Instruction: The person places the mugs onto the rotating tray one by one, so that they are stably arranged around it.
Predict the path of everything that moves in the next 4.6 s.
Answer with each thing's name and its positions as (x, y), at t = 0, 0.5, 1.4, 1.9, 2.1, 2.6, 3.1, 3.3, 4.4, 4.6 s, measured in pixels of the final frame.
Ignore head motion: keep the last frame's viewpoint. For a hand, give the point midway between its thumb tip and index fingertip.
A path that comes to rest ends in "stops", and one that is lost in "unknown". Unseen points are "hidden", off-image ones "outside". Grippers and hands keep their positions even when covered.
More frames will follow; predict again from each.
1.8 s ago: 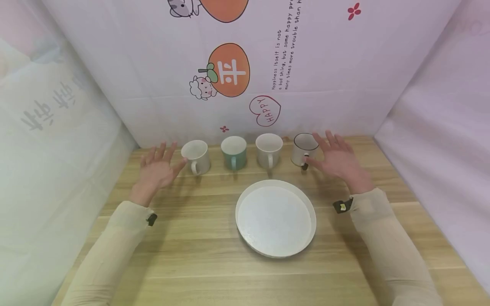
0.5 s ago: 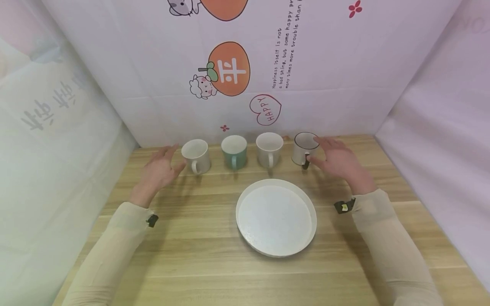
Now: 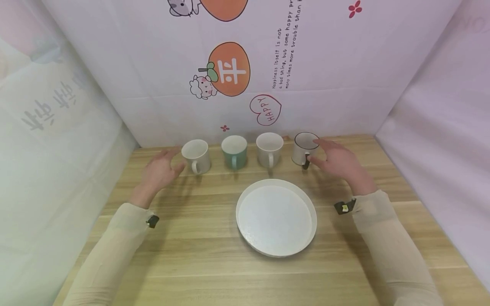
left hand: (187, 156) (188, 159) (197, 165) (199, 169) (201, 169) (208, 174) (212, 177) (214, 178) (221, 183) (223, 184)

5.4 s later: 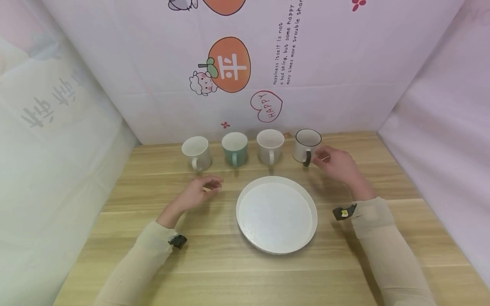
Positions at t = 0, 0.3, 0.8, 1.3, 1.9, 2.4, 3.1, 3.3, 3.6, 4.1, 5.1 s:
left hand: (226, 186) (228, 186) (231, 188) (234, 190) (239, 192) (242, 195) stops

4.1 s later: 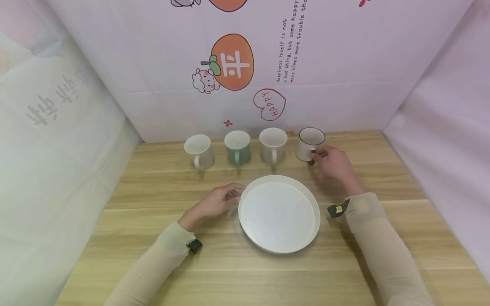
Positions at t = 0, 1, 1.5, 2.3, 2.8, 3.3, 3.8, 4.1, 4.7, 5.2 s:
white mug with black rim and handle: (310, 144) (309, 144) (308, 145) (308, 145) (309, 144) (309, 146) (309, 146) (309, 146) (306, 148) (302, 152)

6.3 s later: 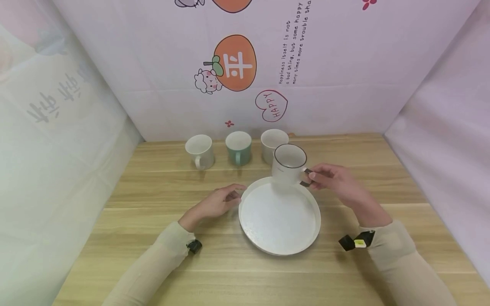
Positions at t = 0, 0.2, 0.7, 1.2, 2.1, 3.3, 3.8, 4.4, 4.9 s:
white mug with black rim and handle: (289, 165) (283, 170) (272, 178) (268, 183) (262, 190) stops
right hand: (313, 176) (308, 180) (299, 187) (294, 191) (289, 197) (288, 186) (288, 181) (289, 177) (290, 173)

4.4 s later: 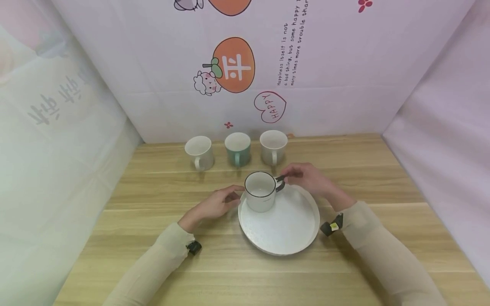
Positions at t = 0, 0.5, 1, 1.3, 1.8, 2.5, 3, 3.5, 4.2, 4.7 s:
right hand: (288, 177) (288, 173) (293, 169) (295, 168) (299, 166) (299, 162) (296, 159) (291, 157) (284, 156) (281, 158)

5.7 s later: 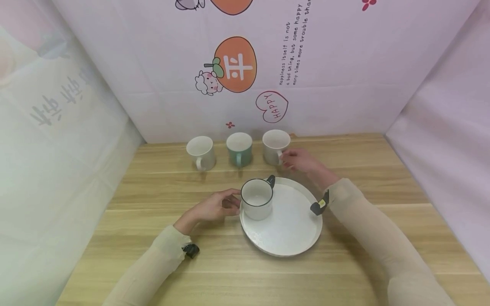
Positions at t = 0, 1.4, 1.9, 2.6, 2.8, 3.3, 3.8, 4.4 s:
right hand: (285, 158) (297, 153) stops

